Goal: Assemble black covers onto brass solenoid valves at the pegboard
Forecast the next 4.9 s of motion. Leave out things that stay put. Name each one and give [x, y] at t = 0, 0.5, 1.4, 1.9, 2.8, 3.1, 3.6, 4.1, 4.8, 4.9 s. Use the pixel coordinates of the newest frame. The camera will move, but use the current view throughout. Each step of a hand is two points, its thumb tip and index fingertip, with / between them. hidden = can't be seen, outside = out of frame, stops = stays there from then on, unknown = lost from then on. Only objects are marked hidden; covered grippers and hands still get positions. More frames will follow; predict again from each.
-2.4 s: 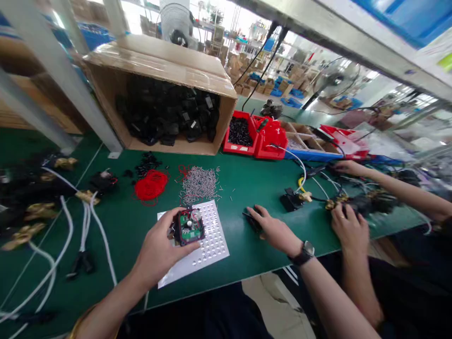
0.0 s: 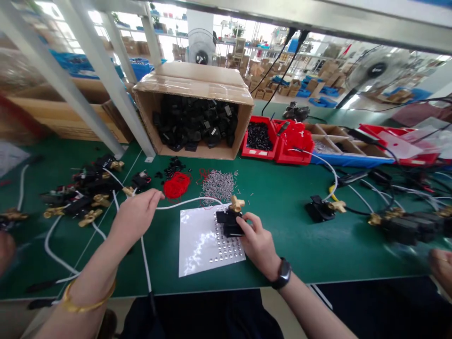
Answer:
brass solenoid valve with black housing and white cable: [232, 217] [227, 225] stops
black tweezers: [244, 219] [268, 204] [243, 188] [246, 188] [249, 210] [246, 218] [243, 184] [241, 178] [259, 241] [261, 239]
left hand: [158, 197]/[161, 202] [215, 183]/[215, 182] [195, 211]/[190, 210] [213, 207]/[211, 208] [218, 216]/[224, 217] [216, 216]/[222, 219] [212, 223]/[216, 215] [195, 230]/[193, 220] [211, 239]/[210, 245] [212, 239]/[212, 243]
right hand: [245, 232]/[236, 220] [259, 209]/[257, 209] [242, 195]/[241, 193] [245, 195]/[243, 197] [240, 213]/[237, 213] [243, 217]/[235, 217] [245, 191]/[245, 191] [241, 188]/[243, 189] [245, 238]/[244, 239] [245, 239]/[244, 239]

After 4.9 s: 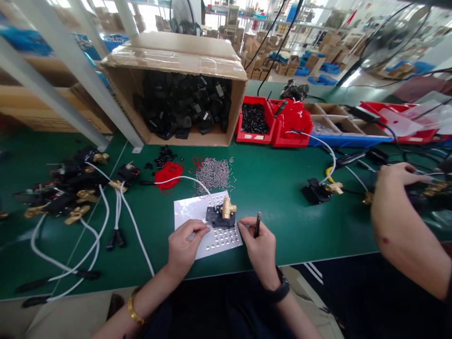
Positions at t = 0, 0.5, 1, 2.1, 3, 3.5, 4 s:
brass solenoid valve with black housing and white cable: [222, 214] [222, 214] [222, 216] [300, 183] [293, 187] stops
black plastic cover: [222, 223] [222, 223] [223, 225] [299, 191] [291, 194] stops
brass solenoid valve with black housing and white cable: [127, 175] [127, 175] [127, 175] [127, 175] [202, 216] [196, 249] [204, 230]
black tweezers: [257, 225] [239, 233] [237, 222] hidden [219, 210] [250, 223] [231, 201]
left hand: [207, 229]/[207, 233] [213, 228]/[214, 230] [193, 205]/[189, 206] [131, 188]/[101, 174] [187, 224]/[191, 202] [195, 269]/[200, 239] [206, 232]/[210, 201]
right hand: [241, 226]/[240, 226] [240, 233]/[233, 233] [232, 230]/[230, 203] [288, 188]/[304, 187] [206, 214]/[203, 217] [256, 212]/[236, 228] [219, 195]/[220, 199]

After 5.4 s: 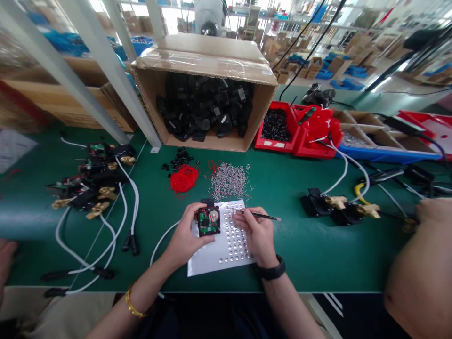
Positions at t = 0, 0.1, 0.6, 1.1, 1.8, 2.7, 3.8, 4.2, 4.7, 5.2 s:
brass solenoid valve with black housing and white cable: [208, 220] [207, 219] [211, 218] [211, 219] [212, 218] [197, 255] [218, 246] [218, 245] [217, 244] [204, 219]
black tweezers: [257, 215] [253, 221] [243, 226] [242, 228] [240, 227] [239, 234] [251, 218] [251, 217] [250, 217] [256, 219]
left hand: [214, 237]/[204, 207] [214, 235]/[201, 206] [215, 236]/[206, 210] [215, 234]/[204, 210] [215, 235]/[204, 210] [198, 269]/[210, 230] [222, 253]/[226, 215] [221, 251]/[227, 216] [223, 251]/[227, 217] [210, 237]/[201, 206]
right hand: [244, 211]/[247, 213] [244, 217]/[246, 218] [232, 222]/[235, 223] [230, 223]/[232, 223] [227, 223]/[230, 223] [228, 225]/[229, 228] [238, 215]/[238, 220] [238, 213]/[238, 217] [238, 213]/[239, 218] [244, 216]/[247, 216]

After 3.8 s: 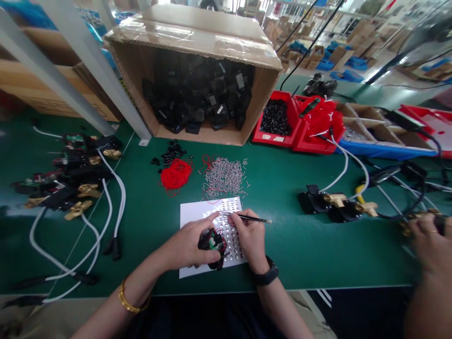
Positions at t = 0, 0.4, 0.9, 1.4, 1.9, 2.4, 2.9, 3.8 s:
brass solenoid valve with black housing and white cable: [213, 246] [212, 245] [211, 246] [197, 221] [202, 218] stops
black tweezers: [247, 218] [247, 216] [246, 216] [253, 220] [240, 225] [239, 224] [238, 223] [237, 221]
left hand: [216, 257]/[221, 215] [215, 255]/[222, 216] [217, 255]/[222, 217] [203, 240]/[194, 206] [207, 235]/[194, 204] [207, 235]/[196, 204] [207, 234]/[195, 204] [207, 230]/[196, 203]
right hand: [233, 214]/[234, 219] [233, 213]/[234, 216] [234, 213]/[235, 217] [241, 216]/[244, 215] [226, 222]/[230, 221] [224, 221]/[226, 220] [223, 221]/[225, 220] [221, 218]/[222, 218]

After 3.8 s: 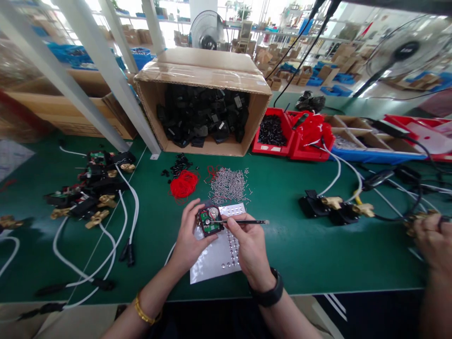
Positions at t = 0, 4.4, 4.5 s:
brass solenoid valve with black housing and white cable: [210, 219] hidden [237, 221]
black plastic cover: hidden [295, 226] [280, 220]
black tweezers: [243, 221] hidden [277, 255]
right hand: [228, 219]/[230, 219] [302, 213]/[282, 211] [290, 212]/[267, 211]

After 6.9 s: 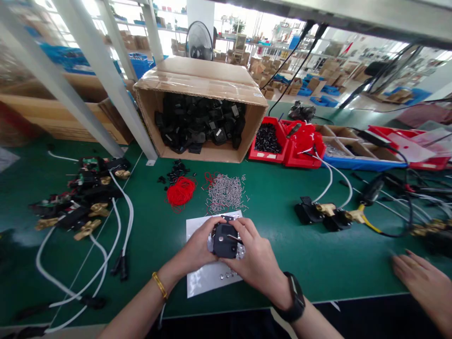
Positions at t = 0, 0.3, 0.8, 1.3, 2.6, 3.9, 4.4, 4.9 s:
brass solenoid valve with black housing and white cable: [224, 238] [225, 237] [227, 236] [223, 235] [219, 242] [234, 243] [237, 247] [221, 237]
black plastic cover: [226, 240] [227, 239] [267, 227] [264, 238] [264, 238] [262, 238] [246, 246] [225, 239]
black tweezers: [237, 240] [241, 240] [286, 232] [244, 243] [242, 253] [261, 274] [252, 258] [243, 242]
left hand: [225, 255]/[226, 225] [227, 254]/[228, 222] [234, 258]/[227, 223] [223, 245]/[221, 217] [210, 241]/[226, 228] [245, 262]/[241, 228] [241, 258]/[241, 219] [222, 261]/[215, 217]
right hand: [224, 251]/[226, 223] [228, 251]/[228, 222] [262, 242]/[266, 220] [231, 243]/[225, 234] [226, 251]/[223, 241] [271, 230]/[253, 226] [245, 247]/[242, 226] [227, 254]/[225, 239]

